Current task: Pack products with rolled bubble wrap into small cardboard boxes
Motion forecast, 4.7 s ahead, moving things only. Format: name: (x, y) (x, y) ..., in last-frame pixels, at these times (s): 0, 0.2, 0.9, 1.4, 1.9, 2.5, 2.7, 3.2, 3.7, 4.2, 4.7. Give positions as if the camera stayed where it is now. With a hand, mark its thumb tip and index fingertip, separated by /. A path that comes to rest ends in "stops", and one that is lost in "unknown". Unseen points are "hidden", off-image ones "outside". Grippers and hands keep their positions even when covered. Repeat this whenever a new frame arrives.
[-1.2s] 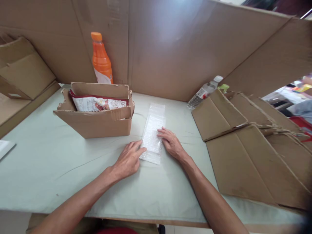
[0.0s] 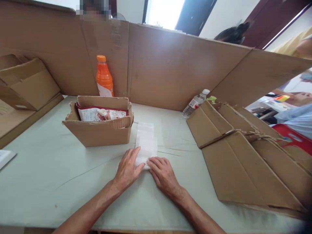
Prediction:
bubble wrap sheet: (147, 154) (144, 169) (139, 180) (131, 174) (143, 163) (111, 122) (111, 126) (112, 123) (112, 123) hidden hidden
long bubble wrap strip: (146, 131) (142, 142) (136, 159) hidden hidden hidden hidden hidden hidden hidden hidden
small cardboard box with white snack packet: (101, 125) (101, 125) (101, 125) (101, 125) (101, 125) (103, 121) (103, 121) (100, 121) (117, 125) (172, 133) (172, 130)
left hand: (140, 164)/(141, 149) (135, 181)/(142, 168) (130, 181)/(135, 166) (124, 173)/(118, 158) (117, 163)/(108, 144) (82, 135)/(82, 119) (81, 132)/(81, 116) (74, 134)/(59, 119) (97, 131)/(94, 126) (154, 156)/(152, 137) (159, 157)/(154, 137)
right hand: (152, 170)/(146, 164) (150, 177)/(144, 173) (144, 184)/(140, 174) (135, 175)/(133, 170) (141, 164)/(141, 161) (110, 117)/(110, 116) (106, 122)/(106, 121) (133, 105)/(133, 105) (135, 147)/(136, 139) (169, 156)/(187, 141) (167, 153)/(176, 145)

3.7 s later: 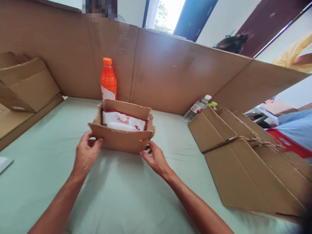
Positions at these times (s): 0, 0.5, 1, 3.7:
small cardboard box with white snack packet: (124, 130) (179, 139) (178, 136) (197, 127)
small cardboard box with red snack packets: (25, 83) (25, 83) (25, 83) (40, 93)
left hand: (104, 137)/(99, 132) (160, 162)/(157, 142) (165, 163)/(159, 142) (10, 96)/(9, 97)
right hand: (141, 153)/(142, 144) (176, 162)/(193, 147) (174, 159)/(181, 151) unknown

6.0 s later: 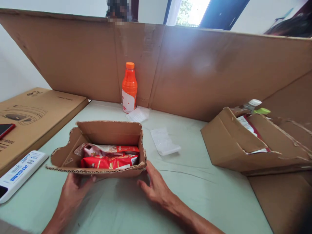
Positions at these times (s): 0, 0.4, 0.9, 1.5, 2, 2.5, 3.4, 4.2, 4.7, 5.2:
small cardboard box with red snack packets: (101, 153) (127, 139) (127, 139) (129, 135) (129, 138) (129, 138) (129, 138) (133, 136) (126, 196) (125, 191)
bubble wrap sheet: (165, 141) (165, 141) (166, 150) (165, 151) (161, 194) (156, 197) (149, 217) (188, 188) (136, 158) outside
left hand: (95, 172)/(89, 164) (114, 157)/(106, 147) (111, 157)/(106, 150) (113, 152)/(109, 144) (149, 231)/(154, 205) (148, 223)/(150, 201) (142, 233)/(135, 197) (116, 145)/(125, 144) outside outside
right hand: (140, 182)/(137, 158) (165, 152)/(159, 146) (172, 153)/(165, 146) (174, 158)/(168, 153) (168, 222)/(166, 225) outside/(158, 230) outside/(155, 231) (194, 200)/(194, 202) (148, 169)/(151, 174) (163, 168)/(156, 159)

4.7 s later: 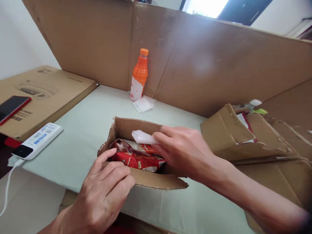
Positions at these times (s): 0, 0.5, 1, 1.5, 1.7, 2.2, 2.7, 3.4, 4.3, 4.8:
small cardboard box with red snack packets: (141, 156) (143, 150) (136, 148) (235, 194) (261, 198) (269, 198) stops
bubble wrap sheet: (144, 137) outside outside outside outside outside outside outside outside outside
left hand: (122, 179)/(134, 183) (112, 177)/(113, 172) (112, 162)/(106, 158) (188, 171)/(184, 151) (213, 198)/(214, 171) (212, 232)/(227, 224) (146, 157)/(150, 153) (137, 150)/(141, 148) (126, 149)/(126, 146) (138, 157)/(140, 154)
right hand: (158, 141)/(160, 146) (171, 142)/(165, 135) (158, 172)/(160, 164) (219, 232)/(227, 227) outside/(241, 232) outside/(219, 230) outside/(201, 222) outside/(202, 221) outside unknown

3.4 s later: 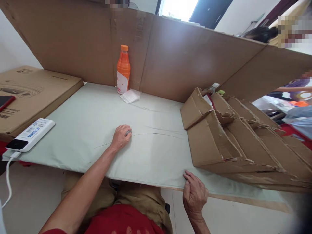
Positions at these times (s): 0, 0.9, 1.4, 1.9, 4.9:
bubble wrap sheet: (240, 142) (240, 142) (237, 142) (235, 142) (169, 93)
left hand: (129, 133)/(132, 131) (118, 132)/(119, 130) (130, 135)/(131, 133) (183, 153)/(187, 150) (176, 137)/(177, 136)
right hand: (188, 181)/(183, 175) (196, 188)/(191, 182) unknown

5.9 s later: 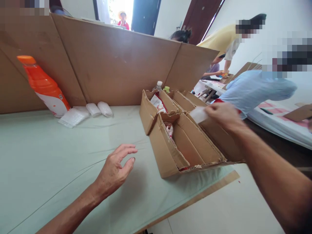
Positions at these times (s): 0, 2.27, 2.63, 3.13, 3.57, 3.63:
bubble wrap roll: (199, 115) (101, 110) stops
bubble wrap roll: hidden (192, 83) (121, 128) (78, 108) stops
left hand: (132, 157)/(138, 151) (123, 139)/(125, 124) (119, 126)/(110, 110) (95, 121)/(84, 109) (94, 126)/(86, 117) (99, 126)/(92, 116)
right hand: (204, 109)/(202, 114) (192, 85)/(194, 87) (146, 119)/(146, 121) (194, 106)/(194, 107) unknown

